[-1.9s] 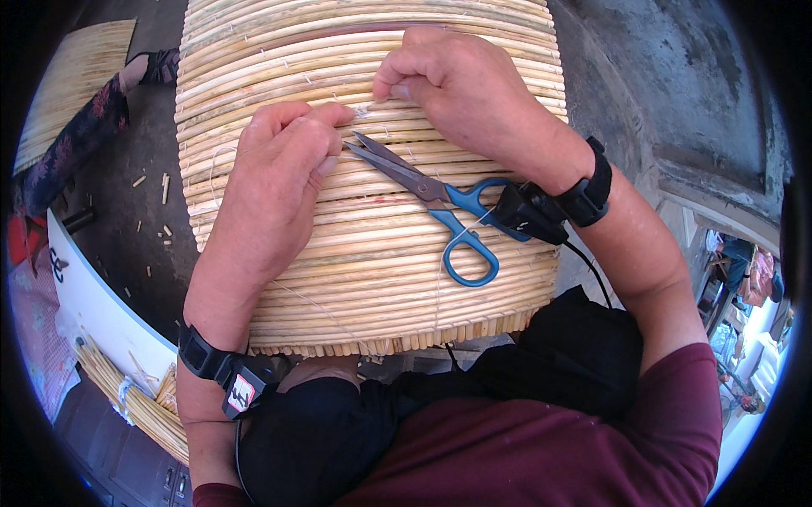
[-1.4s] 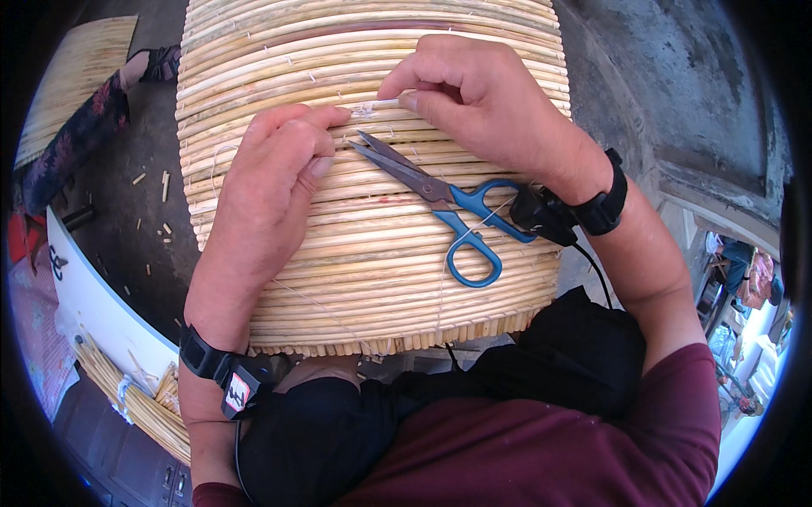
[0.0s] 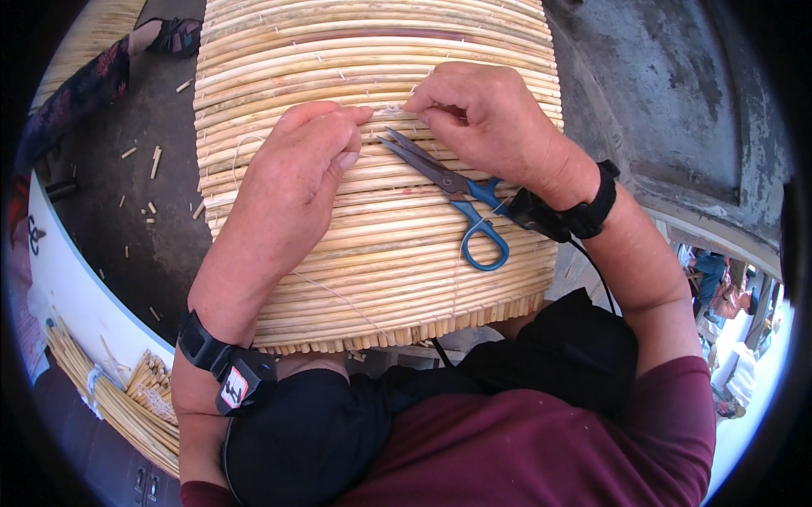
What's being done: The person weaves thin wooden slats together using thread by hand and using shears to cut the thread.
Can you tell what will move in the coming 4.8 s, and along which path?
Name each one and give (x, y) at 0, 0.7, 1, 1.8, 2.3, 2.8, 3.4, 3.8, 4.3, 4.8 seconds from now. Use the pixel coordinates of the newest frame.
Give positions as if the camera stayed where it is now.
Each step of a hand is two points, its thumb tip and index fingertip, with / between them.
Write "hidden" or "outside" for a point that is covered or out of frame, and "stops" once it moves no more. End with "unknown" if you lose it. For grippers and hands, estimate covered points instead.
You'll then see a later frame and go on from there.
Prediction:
left hand: (349, 150)/(349, 150) (349, 158)/(350, 159) (350, 157)/(352, 159) (347, 161)/(348, 164) (350, 165)/(349, 169) (351, 165)/(350, 169) (343, 157)/(353, 151) (338, 156)/(343, 154) stops
right hand: (434, 104)/(423, 108) (406, 134)/(400, 128) (428, 100)/(416, 99) (426, 94)/(419, 88) (419, 93)/(419, 88) (419, 93)/(415, 90) (414, 94)/(410, 89) (426, 95)/(416, 98) (428, 100)/(422, 103) (424, 105)/(416, 108)

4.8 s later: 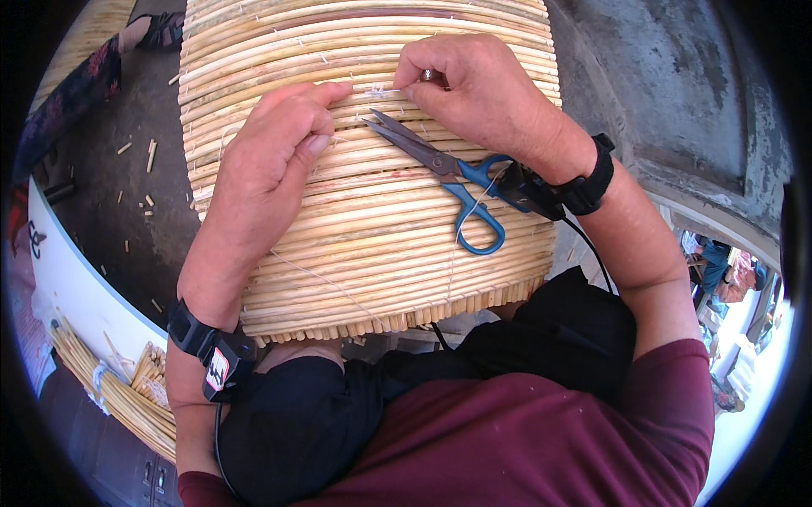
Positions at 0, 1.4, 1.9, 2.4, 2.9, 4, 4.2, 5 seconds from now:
left hand: (324, 135)/(326, 131) (328, 138)/(328, 141) (326, 142)/(328, 141) (327, 142)/(328, 144) stops
right hand: (414, 80)/(406, 83) (415, 86)/(411, 83) (400, 92)/(393, 90) (412, 82)/(410, 80) (406, 81)/(402, 79) (411, 83)/(408, 83) stops

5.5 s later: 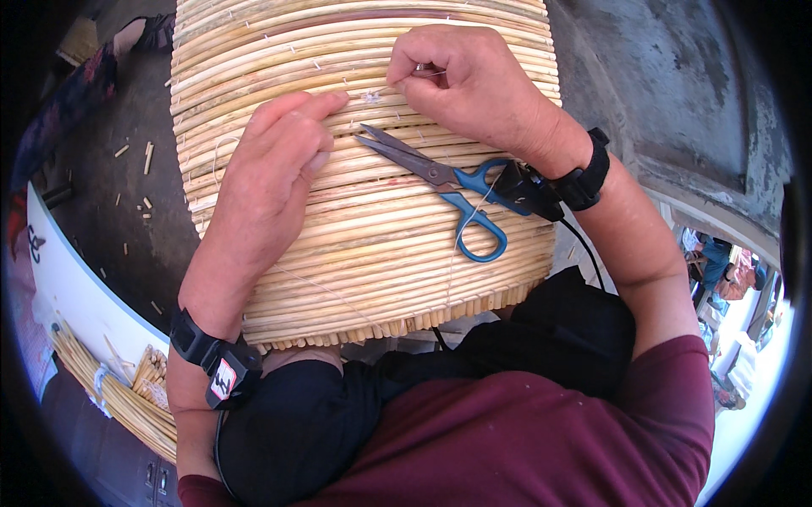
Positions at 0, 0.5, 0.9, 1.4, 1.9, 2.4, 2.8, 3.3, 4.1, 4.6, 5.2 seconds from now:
metal sewing needle: (398, 84) (386, 92) (390, 91) (396, 90) (395, 92) (394, 93) (387, 92) hidden hidden (399, 79) (375, 92)
right hand: (410, 79)/(408, 83) (396, 77)/(395, 83) (389, 94)/(381, 88) (402, 83)/(412, 89) (380, 98)/(371, 90) (404, 84)/(413, 88) (398, 80)/(409, 86) (391, 96)/(385, 92) (393, 97)/(392, 95) (406, 75)/(403, 77) (389, 77)/(387, 79)

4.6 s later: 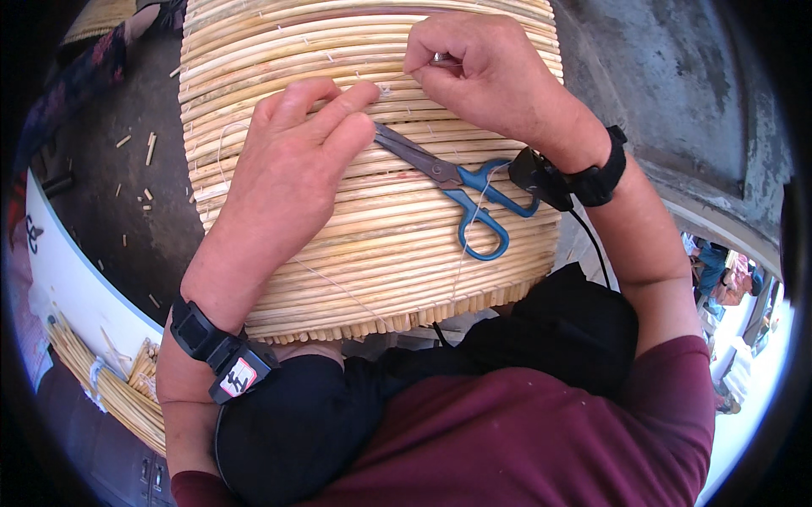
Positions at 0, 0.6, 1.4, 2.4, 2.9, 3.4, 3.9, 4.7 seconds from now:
metal sewing needle: (412, 72) (388, 84) (389, 86) (406, 85) (415, 84) (566, 283) (636, 478) outside
thin white thread: (463, 247) (458, 244) (455, 248) (463, 246) (459, 248) (466, 256) outside outside
left hand: (333, 146)/(348, 134) (328, 127)/(329, 129) (326, 137)/(330, 127) (329, 148)/(340, 135) (327, 141)/(334, 139) (241, 144)/(235, 149) outside outside
right hand: (419, 69)/(417, 70) (402, 70)/(400, 72) (403, 80)/(401, 79) (406, 83)/(392, 82) (429, 84)/(419, 80) (573, 77)/(574, 76) (636, 474)/(642, 479) outside/(501, 506)

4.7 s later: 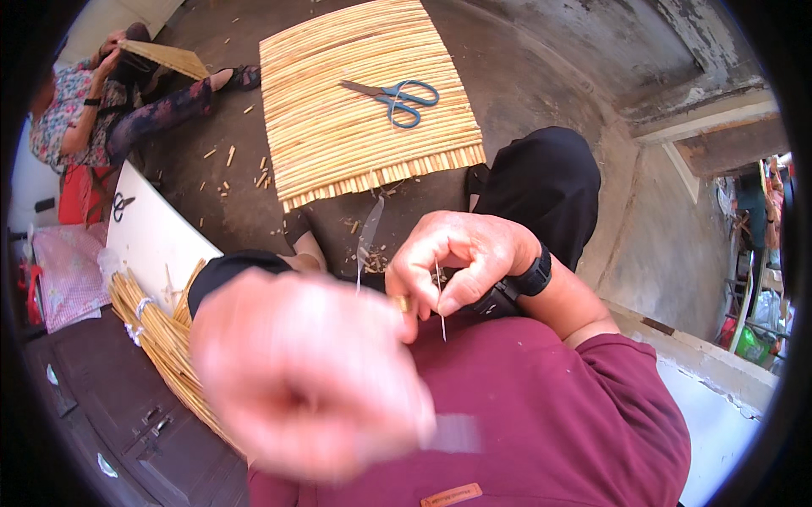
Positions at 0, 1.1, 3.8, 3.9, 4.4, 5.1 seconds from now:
metal sewing needle: (440, 302) (360, 103) (347, 132) (348, 131) (351, 128) (364, 123)
thin white thread: (369, 234) (363, 154) (350, 167) (351, 167) (352, 163) (369, 149)
left hand: (428, 419)/(393, 411) (296, 135)/(290, 141) (338, 116)/(332, 116) (337, 116)/(333, 116) (336, 108)/(339, 110) (359, 119)/(367, 128)
right hand: (440, 311)/(442, 296) (364, 114)/(361, 120) (354, 133)/(354, 137) (354, 134)/(353, 138) (356, 134)/(354, 136) (377, 119)/(372, 112)

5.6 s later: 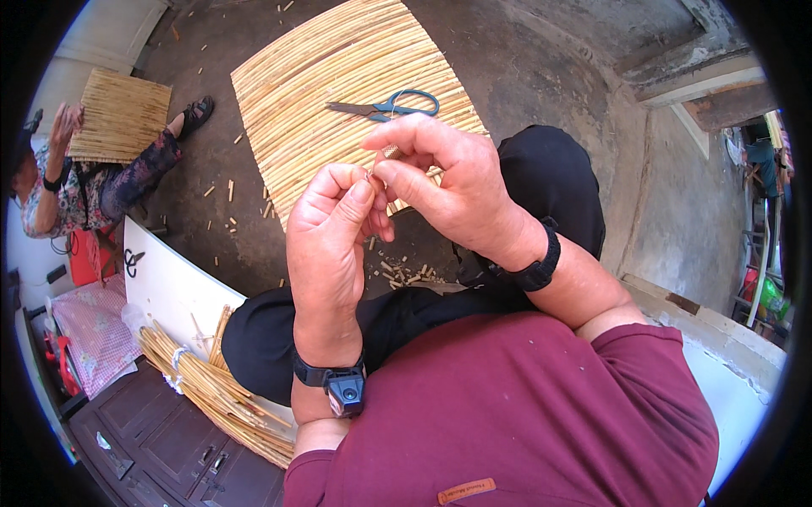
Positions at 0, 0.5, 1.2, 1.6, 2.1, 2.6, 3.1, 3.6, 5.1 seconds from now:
metal sewing needle: (372, 177) (373, 184) (377, 182) (380, 183) (354, 171) (350, 198) (346, 223) (343, 246) (349, 206)
thin white thread: (383, 209) (385, 220) (390, 222) (390, 229) (372, 214) (370, 198) (378, 185) (319, 244) (334, 195)
left hand: (362, 178)/(372, 183) (361, 177)/(367, 185) (373, 182)/(374, 181) (375, 180)/(374, 181) (347, 176)/(344, 170) (355, 183)/(353, 183) (352, 204)/(347, 205) (256, 204)/(257, 195) (317, 208)/(318, 207)
right hand: (383, 168)/(384, 158) (379, 172)/(385, 168) (384, 170)/(381, 164) (380, 163)/(388, 160) (379, 180)/(382, 187) (385, 173)/(370, 151) (401, 135)/(408, 146) (356, 241)/(367, 249) (356, 213)/(354, 212)

